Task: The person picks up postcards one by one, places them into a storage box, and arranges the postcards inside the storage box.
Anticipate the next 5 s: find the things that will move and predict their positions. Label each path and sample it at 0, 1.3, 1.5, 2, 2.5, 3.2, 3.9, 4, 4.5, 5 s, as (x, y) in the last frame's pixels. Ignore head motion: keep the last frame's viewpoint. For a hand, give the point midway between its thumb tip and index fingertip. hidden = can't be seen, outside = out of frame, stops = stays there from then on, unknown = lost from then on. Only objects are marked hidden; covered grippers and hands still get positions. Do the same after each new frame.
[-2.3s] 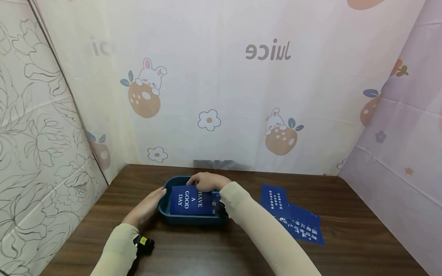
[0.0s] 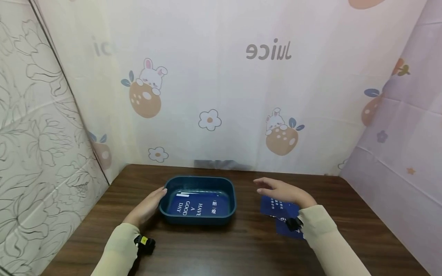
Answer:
blue postcard with three lines of small Chinese text: (275, 205) (275, 200) (275, 200) (273, 200) (271, 198) (264, 184) (262, 179) (261, 179) (250, 180) (238, 183)
right hand: (264, 187) (292, 202) (289, 204) (288, 201) (287, 201) (282, 179) (281, 175) (280, 175) (269, 174) (258, 174)

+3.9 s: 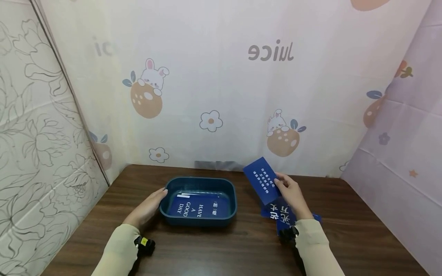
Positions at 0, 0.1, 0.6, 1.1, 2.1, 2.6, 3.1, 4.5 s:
blue postcard with three lines of small Chinese text: (263, 181) (262, 181) (251, 182) (240, 184) (215, 187) (209, 194) (206, 201) (207, 206)
right hand: (283, 176) (281, 176) (270, 175) (259, 175) (228, 175) (221, 182) (217, 190) (224, 184)

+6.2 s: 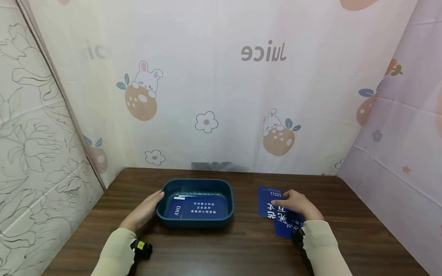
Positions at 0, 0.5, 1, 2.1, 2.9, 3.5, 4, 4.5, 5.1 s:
blue postcard with four large Chinese characters: (272, 202) (271, 203) (272, 203) (268, 198) (268, 187) (258, 186) (244, 182) (220, 184) (204, 194)
right hand: (287, 200) (286, 205) (286, 205) (286, 193) (288, 182) (278, 178) (262, 174) (235, 174) (214, 182)

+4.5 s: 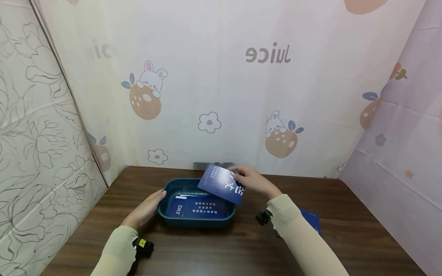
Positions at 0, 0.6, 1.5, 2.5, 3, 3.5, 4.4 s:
blue postcard with four large Chinese characters: (222, 183) (206, 194) (205, 203) (205, 206) stops
right hand: (237, 174) (216, 182) (210, 192) (207, 193) (223, 189) (260, 186) (294, 207)

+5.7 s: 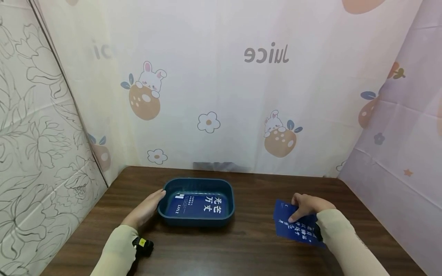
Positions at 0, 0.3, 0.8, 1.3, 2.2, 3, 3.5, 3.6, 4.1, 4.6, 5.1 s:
blue postcard with crescent moon and Chinese text: (298, 222) (298, 222) (298, 219) (295, 213) (287, 199) (272, 192) (249, 190) (243, 190) (221, 192) (209, 193) (198, 199)
right hand: (300, 214) (300, 213) (298, 211) (296, 204) (291, 188) (276, 182) (252, 179) (246, 179) (228, 180) (214, 180) (202, 184)

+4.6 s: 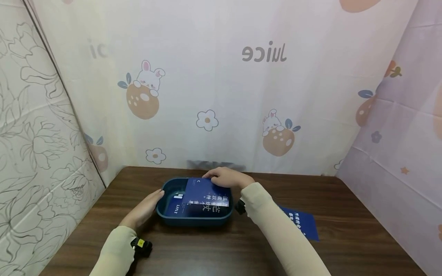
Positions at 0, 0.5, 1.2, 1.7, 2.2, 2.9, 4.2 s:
blue postcard with crescent moon and Chinese text: (207, 192) (196, 198) (194, 203) (192, 205) stops
right hand: (213, 180) (201, 184) (200, 191) (198, 193) (197, 193) (205, 193) (279, 199)

